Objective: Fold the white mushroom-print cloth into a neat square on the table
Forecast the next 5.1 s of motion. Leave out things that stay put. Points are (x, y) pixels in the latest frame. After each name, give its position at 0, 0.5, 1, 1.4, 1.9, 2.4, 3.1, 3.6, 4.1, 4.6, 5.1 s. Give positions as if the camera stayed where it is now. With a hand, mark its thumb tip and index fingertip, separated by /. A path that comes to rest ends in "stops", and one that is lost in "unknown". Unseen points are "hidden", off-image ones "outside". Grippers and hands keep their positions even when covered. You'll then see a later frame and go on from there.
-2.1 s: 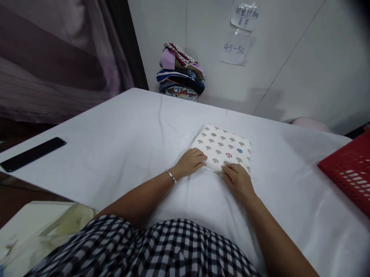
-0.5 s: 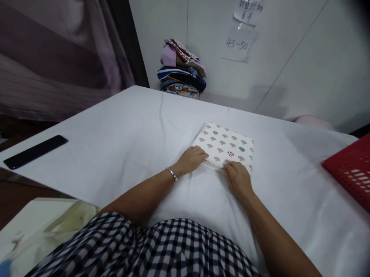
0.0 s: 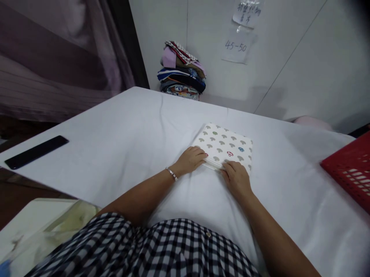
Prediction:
white mushroom-print cloth: (224, 148) (224, 148) (224, 148) (225, 148) (224, 149) (223, 150) (220, 152) (218, 155) (217, 158) stops
left hand: (205, 161)/(207, 157) (203, 157)/(206, 156) (205, 161)/(208, 157) (200, 158)/(208, 156) (199, 158)/(207, 158) (200, 159)/(208, 159) (200, 160)/(211, 160) (196, 154)/(203, 156) (200, 158)/(204, 154) (197, 150)/(198, 148) (198, 141)/(193, 144)
right hand: (223, 170)/(222, 165) (224, 169)/(222, 165) (225, 168)/(222, 164) (223, 169)/(221, 164) (222, 170)/(220, 164) (221, 170)/(217, 166) (235, 160)/(229, 156) (240, 152)/(242, 156) (237, 152)/(237, 156) (235, 150)/(238, 146) (209, 159)/(210, 150)

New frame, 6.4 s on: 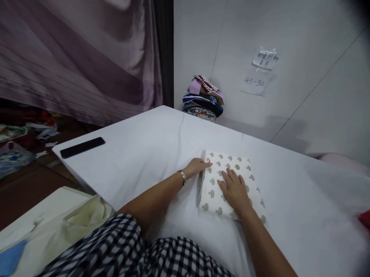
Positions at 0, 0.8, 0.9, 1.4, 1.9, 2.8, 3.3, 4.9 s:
white mushroom-print cloth: (230, 183) (230, 184) (230, 183) (228, 184) (227, 184) (223, 176) (219, 172) (217, 170)
left hand: (213, 164)/(204, 168) (208, 168)/(204, 175) (207, 168)/(203, 175) (207, 163)/(203, 169) (217, 173)/(214, 163) (207, 161)/(207, 154) (215, 164)/(215, 156) (232, 189)/(235, 178)

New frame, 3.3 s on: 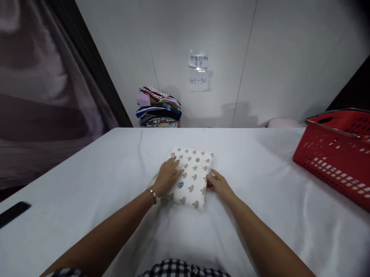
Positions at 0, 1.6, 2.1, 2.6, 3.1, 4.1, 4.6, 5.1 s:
white mushroom-print cloth: (187, 175) (185, 175) (185, 177) (185, 174) (185, 174) (187, 179) (189, 179) (201, 180)
left hand: (181, 170)/(180, 161) (202, 187)/(203, 174) (192, 192)/(195, 180) (156, 184)/(154, 187) (158, 177)/(157, 186) (169, 164)/(167, 170) (167, 164)/(166, 169) (173, 175)/(171, 185)
right hand: (208, 175)/(211, 168) (214, 150)/(214, 146) (203, 164)/(202, 158) (184, 208)/(177, 195) (189, 203)/(180, 196) (188, 184)/(189, 171) (201, 174)/(207, 165) (216, 168)/(219, 160)

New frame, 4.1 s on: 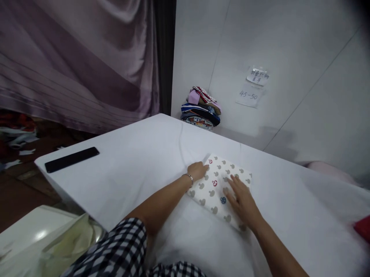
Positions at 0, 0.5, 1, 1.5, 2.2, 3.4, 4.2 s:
white mushroom-print cloth: (223, 188) (223, 188) (235, 195) (235, 194) (238, 194) stops
left hand: (208, 165)/(202, 169) (206, 164)/(202, 168) (212, 177)/(206, 186) (211, 173)/(205, 178) (207, 174)/(203, 173) (220, 199)/(217, 201) (225, 212)/(223, 214)
right hand: (227, 193)/(228, 180) (238, 189)/(242, 181) (253, 190)/(256, 183) unknown

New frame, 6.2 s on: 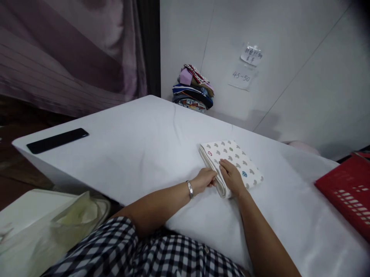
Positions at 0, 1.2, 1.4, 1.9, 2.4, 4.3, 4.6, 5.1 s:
left hand: (217, 175)/(215, 176) (210, 151)/(207, 153) (208, 149)/(205, 152) (208, 147)/(205, 150) (205, 145)/(202, 149) (213, 160)/(209, 161) (211, 162)/(206, 162) (210, 163)/(206, 165)
right hand: (221, 167)/(218, 162) (218, 170)/(214, 162) (217, 170)/(213, 163) (218, 170)/(213, 163) (218, 169)/(213, 163) (230, 165)/(229, 159) (229, 165)/(228, 159) (209, 161)/(205, 153)

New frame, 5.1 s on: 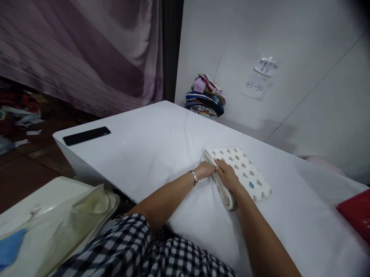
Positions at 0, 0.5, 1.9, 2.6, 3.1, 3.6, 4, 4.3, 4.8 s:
left hand: (218, 170)/(214, 171) (217, 169)/(212, 170) (220, 181)/(219, 184) (226, 186)/(223, 189) (224, 187)/(223, 190) (226, 188)/(221, 191) (222, 178)/(217, 180) (221, 178)/(215, 179) (218, 170)/(211, 177)
right hand: (217, 168)/(213, 159) (217, 168)/(213, 160) (226, 199)/(225, 181) (230, 190)/(226, 178) unknown

